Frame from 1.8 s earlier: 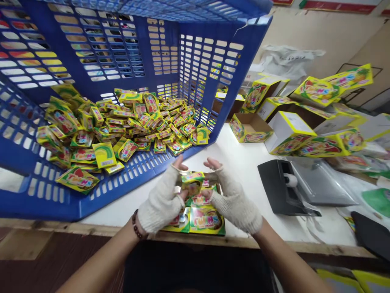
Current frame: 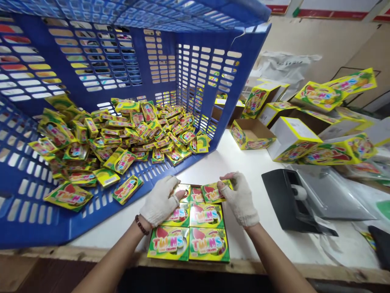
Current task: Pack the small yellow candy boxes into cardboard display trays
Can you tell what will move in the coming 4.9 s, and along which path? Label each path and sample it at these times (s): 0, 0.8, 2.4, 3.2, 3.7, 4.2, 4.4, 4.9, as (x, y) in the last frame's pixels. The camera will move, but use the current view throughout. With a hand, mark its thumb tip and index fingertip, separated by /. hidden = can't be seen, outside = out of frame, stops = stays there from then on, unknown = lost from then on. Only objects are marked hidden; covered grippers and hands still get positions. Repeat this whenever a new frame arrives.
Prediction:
cardboard display tray filled with candy boxes: (190, 223) (190, 227) (178, 210) hidden hidden (190, 222) (190, 222) (189, 225)
small yellow candy box: (216, 191) (202, 194) hidden hidden hidden (205, 193) stops
clear plastic cover: (335, 194) (335, 194) (335, 194) (323, 181) (292, 180) (219, 175) (188, 199) (189, 220)
left hand: (182, 190)/(181, 186) (187, 194)/(186, 183) (215, 197)/(223, 191) unknown
right hand: (218, 182)/(221, 177) (206, 190)/(199, 185) (212, 195)/(221, 180) (309, 180)/(310, 181) unknown

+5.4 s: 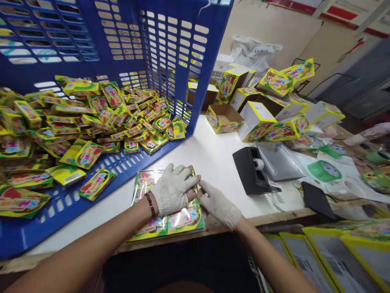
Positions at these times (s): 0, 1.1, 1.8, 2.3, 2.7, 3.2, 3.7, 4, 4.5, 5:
cardboard display tray filled with candy boxes: (167, 205) (168, 201) (167, 203) (168, 201) (167, 202) (167, 200) (189, 169) (192, 169) stops
clear plastic cover: (167, 203) (167, 200) (166, 202) (168, 200) (167, 201) (167, 198) (189, 168) (191, 167) stops
strip of clear tape: hidden (270, 175) (276, 196) (200, 187) (198, 196) hidden hidden hidden hidden hidden
left hand: (197, 193)/(200, 177) (200, 201)/(197, 180) (201, 203)/(198, 180) (204, 202)/(199, 180) (195, 192)/(203, 178) (147, 232)/(163, 221) (185, 196)/(194, 195) (186, 194)/(195, 194) (184, 195)/(195, 193) (185, 194)/(187, 201)
right hand: (196, 192)/(191, 183) (272, 176)/(267, 177) (268, 199)/(274, 209) (199, 192)/(207, 194) (194, 193)/(194, 200) (194, 225)/(185, 208) (287, 181)/(281, 179) (282, 161)/(279, 148) (215, 155)/(217, 141) (274, 178)/(271, 185)

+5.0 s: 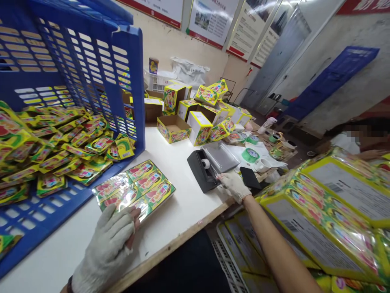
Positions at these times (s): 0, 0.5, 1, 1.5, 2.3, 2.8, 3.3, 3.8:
strip of clear tape: (216, 176) (222, 188) (156, 231) (140, 244) hidden hidden hidden hidden
strip of clear tape: hidden hidden hidden hidden hidden hidden (220, 179) (206, 206)
left hand: (134, 225)/(137, 232) (125, 233)/(129, 238) (119, 242)/(131, 240) (142, 223)/(134, 233) (120, 243)/(118, 223) (120, 240)/(126, 241) (124, 235)/(128, 235) (119, 236)/(127, 241)
right hand: (217, 175)/(217, 181) (221, 188)/(223, 194) (151, 226)/(158, 240) (144, 227)/(148, 236) (143, 238)/(129, 222) (212, 182)/(210, 175) (223, 180)/(223, 180) (200, 202)/(206, 210)

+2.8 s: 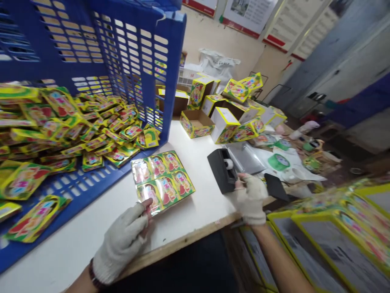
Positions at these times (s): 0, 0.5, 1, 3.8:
strip of clear tape: hidden (245, 182) (228, 207) hidden
right hand: (237, 183)/(235, 176) (249, 184)/(248, 183) (222, 202)/(227, 211) unknown

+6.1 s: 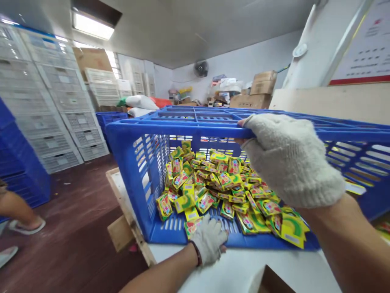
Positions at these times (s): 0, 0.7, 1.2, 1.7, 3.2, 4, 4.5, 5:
blue plastic crate: (225, 167) (212, 155) (205, 149) (213, 139) stops
open cardboard display tray: (280, 283) (280, 283) (280, 283) outside outside stops
left hand: (227, 251)/(227, 232) (228, 230)/(226, 220) (217, 232)/(220, 231) (228, 266)/(237, 270) (217, 259)/(216, 255) (199, 231)/(198, 212) (219, 257)/(223, 235) (208, 256)/(215, 257)
right hand: (241, 136)/(239, 131) (271, 147)/(255, 136) (234, 125)/(235, 102) outside outside outside outside outside/(233, 283)

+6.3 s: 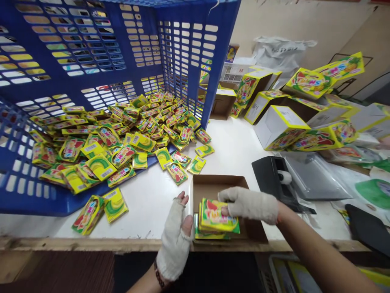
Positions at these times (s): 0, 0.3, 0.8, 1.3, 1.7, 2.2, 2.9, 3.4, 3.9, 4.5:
open cardboard display tray: (227, 208) (228, 209) (223, 208) (222, 207) (222, 209) (218, 207) (211, 215) stops
stack of yellow candy boxes: (218, 218) (212, 216) (207, 211) (205, 212) (201, 208) (202, 210) (189, 218) (157, 234) stops
small yellow candy box: (115, 204) (115, 204) (115, 204) (115, 204) (115, 204) (115, 204) (115, 204) (118, 205) (136, 207) (131, 224)
small yellow candy box: (89, 215) (89, 215) (89, 215) (89, 215) (89, 215) (89, 215) (89, 215) (89, 215) (89, 215) (131, 232)
left hand: (188, 217)/(187, 197) (211, 246)/(218, 246) (211, 243)/(209, 245) (211, 243)/(208, 244) (211, 240)/(209, 244) (209, 242)/(208, 245) (161, 207)/(153, 191) (125, 211)/(116, 205) (115, 209)/(124, 198) (120, 216)/(127, 212)
right hand: (220, 211)/(221, 213) (210, 201)/(208, 203) (208, 185)/(205, 184) (200, 201)/(197, 196) (220, 186)/(211, 182) (205, 193)/(201, 192) (204, 203)/(203, 190) (181, 204)/(173, 190) (144, 208)/(141, 204) (129, 224)/(127, 219)

